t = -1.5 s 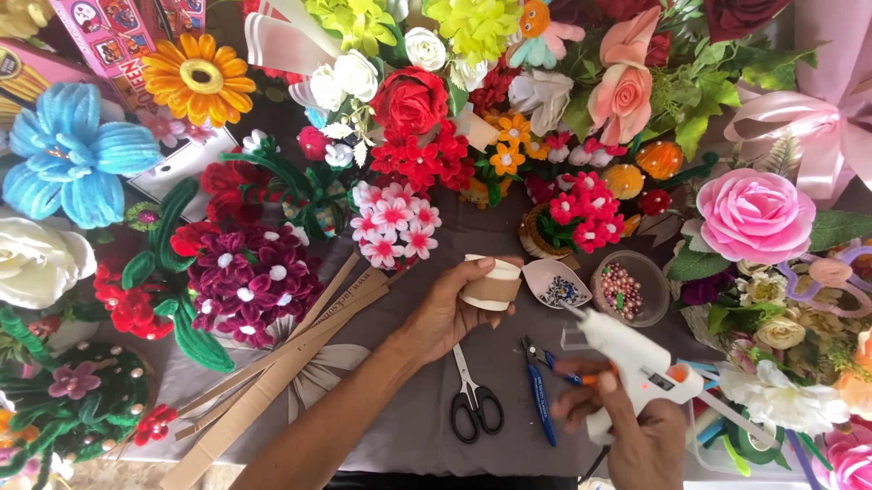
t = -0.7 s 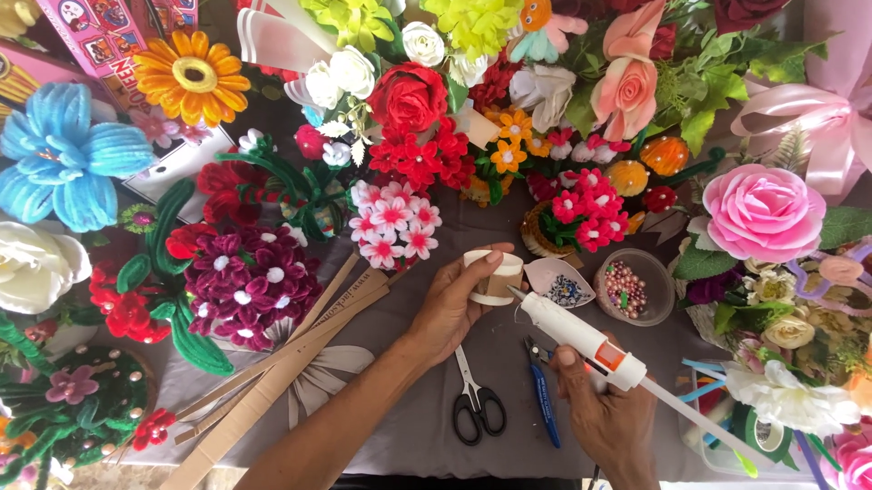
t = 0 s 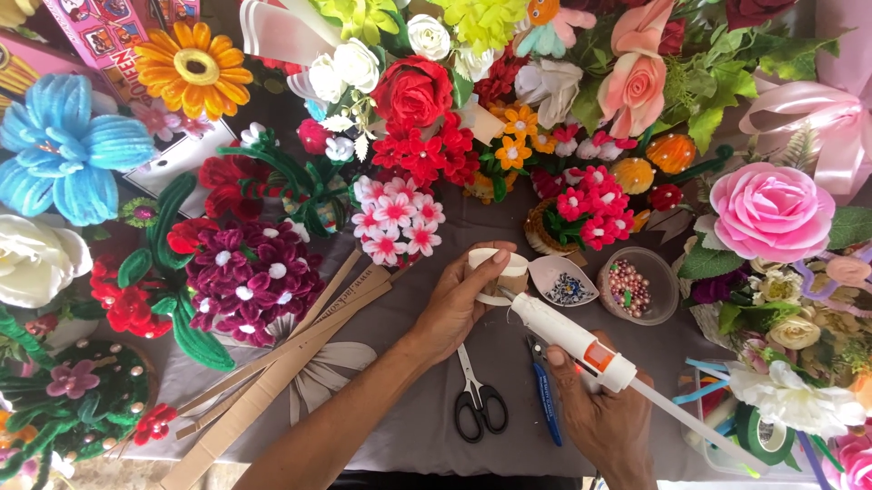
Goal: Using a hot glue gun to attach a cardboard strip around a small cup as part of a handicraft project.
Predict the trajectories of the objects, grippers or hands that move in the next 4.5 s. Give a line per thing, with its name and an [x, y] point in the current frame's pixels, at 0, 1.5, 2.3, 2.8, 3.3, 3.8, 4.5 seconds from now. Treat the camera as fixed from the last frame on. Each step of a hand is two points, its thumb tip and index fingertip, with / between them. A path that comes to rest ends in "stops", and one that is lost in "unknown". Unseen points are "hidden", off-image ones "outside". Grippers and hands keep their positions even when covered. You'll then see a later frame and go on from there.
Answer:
white hot glue gun: [572, 342] [566, 329] [577, 326] [580, 325] [586, 323] [591, 324] [594, 322]
left hand: [501, 256]/[517, 250] [468, 234]/[503, 244] stops
right hand: [554, 351]/[565, 352] [547, 343]/[561, 341] [558, 339]/[561, 341] [562, 338]/[561, 348] [568, 335]/[562, 340] [574, 334]/[567, 339] [578, 330]/[576, 375]

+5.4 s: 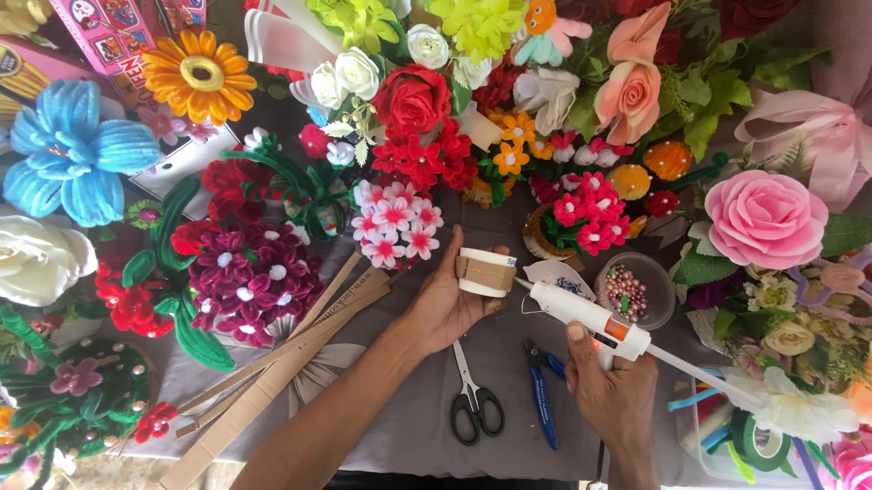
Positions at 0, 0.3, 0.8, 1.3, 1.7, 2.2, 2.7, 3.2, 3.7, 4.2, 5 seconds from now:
white hot glue gun: [587, 318] [587, 319] [587, 318] [587, 325] [565, 341] stops
narrow cardboard strip: [283, 351] [283, 351] [283, 351] [283, 351] [283, 351] [283, 351] [283, 351] [273, 358] [415, 414] [555, 215] [569, 334]
left hand: [458, 231]/[508, 251] [459, 230]/[513, 253] [450, 228]/[512, 253] [446, 224]/[508, 248] [448, 225]/[506, 248] [448, 223]/[505, 252] [448, 222]/[500, 251] [447, 221]/[501, 250] [444, 222]/[494, 254] [447, 223]/[499, 261] [454, 235]/[496, 264]
right hand: [571, 329]/[560, 336] [572, 327]/[561, 339] [571, 326]/[565, 353] [578, 329]/[583, 372] [560, 340]/[564, 379] [563, 351]/[598, 367] [309, 385]/[292, 354] [316, 365]/[310, 394] [405, 430]/[426, 424] [580, 284]/[571, 296] [564, 335]/[545, 335]

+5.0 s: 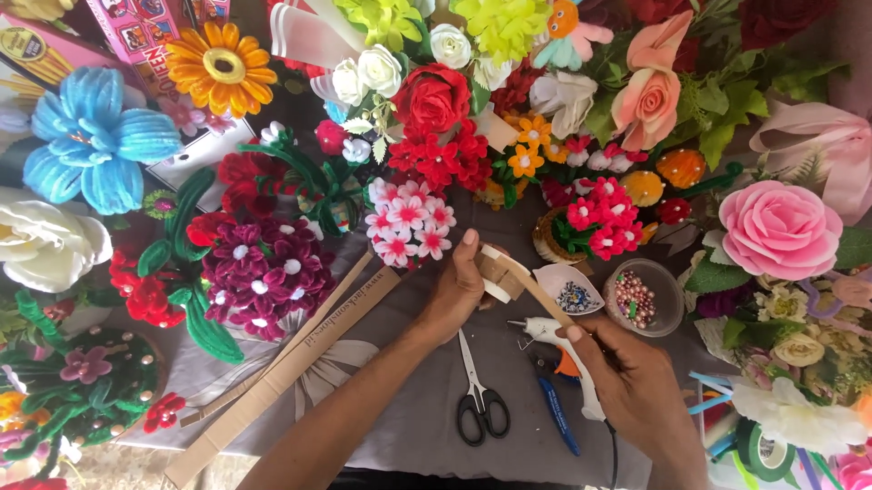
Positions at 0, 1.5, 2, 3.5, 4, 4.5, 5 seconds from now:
small white cup wrapped in cardboard: [501, 274] [507, 259] [508, 261] [503, 263] [502, 263] [515, 265] [522, 266]
narrow cardboard strip: [579, 336] [587, 308] [601, 313] [593, 314] [587, 319] [586, 324] [539, 270]
left hand: [466, 234]/[506, 264] [512, 254]/[519, 229] [509, 251]/[526, 227] [484, 242]/[521, 236] [480, 235]/[523, 235] [489, 236]/[528, 246] [494, 241]/[526, 256]
right hand: [574, 337]/[554, 336] [540, 277]/[538, 286] [533, 271]/[539, 293] [538, 284]/[537, 308] [534, 283]/[533, 313] [538, 285]/[539, 257] [547, 280]/[528, 289]

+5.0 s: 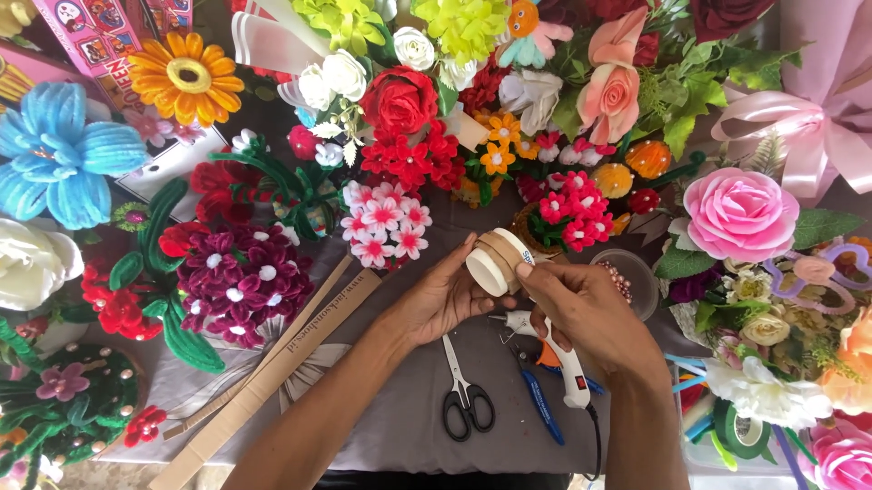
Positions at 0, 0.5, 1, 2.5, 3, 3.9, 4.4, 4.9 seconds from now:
small white cup wrapped in cardboard: [499, 261] [514, 267] [499, 258] [494, 262] [488, 259] [490, 261] [482, 251] [488, 247]
narrow cardboard strip: [515, 264] [503, 275] [550, 305] [585, 309] [584, 296] [606, 298] [599, 305] [502, 293]
left hand: [472, 238]/[503, 251] [498, 254]/[514, 257] [492, 267]/[507, 247] [502, 286]/[501, 256] [491, 269]/[489, 250] [501, 268]/[494, 250] [493, 256]/[483, 241] [494, 259]/[493, 246]
right hand: [522, 273]/[506, 283] [522, 287]/[535, 268] [524, 301]/[528, 307] [525, 285]/[527, 295] [521, 279]/[525, 284] [520, 288]/[529, 267] [658, 349]/[663, 337] [460, 312]/[460, 285]

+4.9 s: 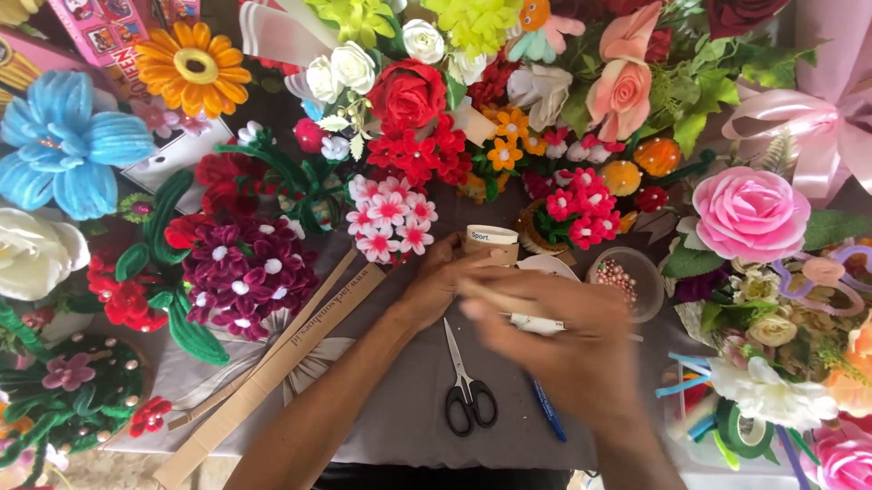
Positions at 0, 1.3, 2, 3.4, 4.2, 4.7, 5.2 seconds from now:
white hot glue gun: [548, 327] [552, 330] [580, 292] [544, 299] [557, 301] [565, 302] [570, 304]
narrow cardboard strip: [504, 293] [358, 267] [368, 254] [379, 270] [372, 255] [364, 246] [365, 246]
left hand: [497, 258]/[496, 245] [466, 248]/[496, 241] [466, 245]/[489, 238] [470, 249]/[488, 234] [466, 243]/[488, 234] [464, 240]/[489, 234] [458, 241]/[487, 233]
right hand: [463, 313]/[463, 286] [552, 365]/[566, 369] [555, 323]/[543, 332] [529, 320]/[542, 320] [542, 325]/[553, 325] [551, 325]/[557, 314] [554, 327]/[561, 314]

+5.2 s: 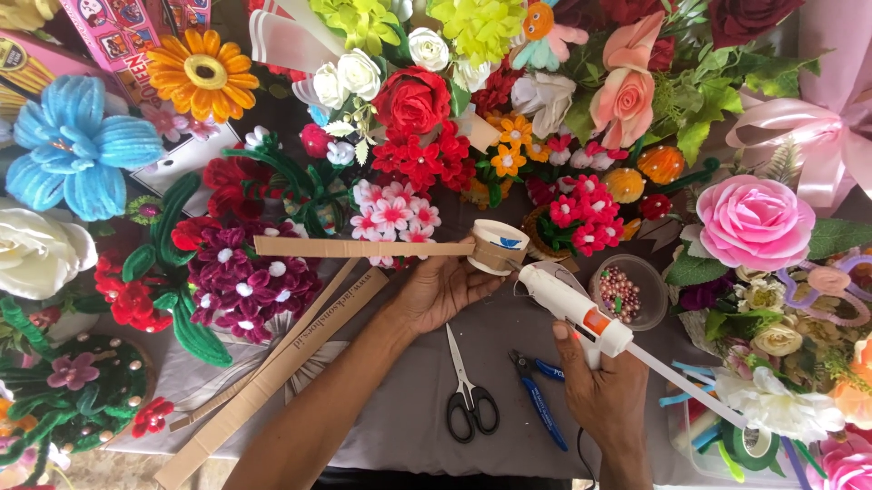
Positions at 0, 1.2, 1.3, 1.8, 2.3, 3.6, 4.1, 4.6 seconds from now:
white hot glue gun: [575, 310] [582, 317] [583, 317] [582, 319] [583, 318] [622, 318] [564, 338] [554, 335]
narrow cardboard strip: [371, 249] [358, 221] [358, 221] [358, 219] [358, 219] [361, 225] [419, 284] [432, 284]
left hand: [463, 245]/[492, 238] [449, 239]/[496, 240] [453, 238]/[494, 241] [448, 235]/[498, 246] [448, 234]/[502, 247] [461, 240]/[500, 245] [478, 239]/[500, 237] [478, 240]/[500, 236]
right hand: [559, 334]/[566, 321] [566, 337]/[567, 324] [566, 336]/[565, 326] [566, 335]/[567, 326] [568, 335]/[569, 320] [619, 334]/[581, 336] [557, 349]/[545, 385] [545, 346]/[559, 384]

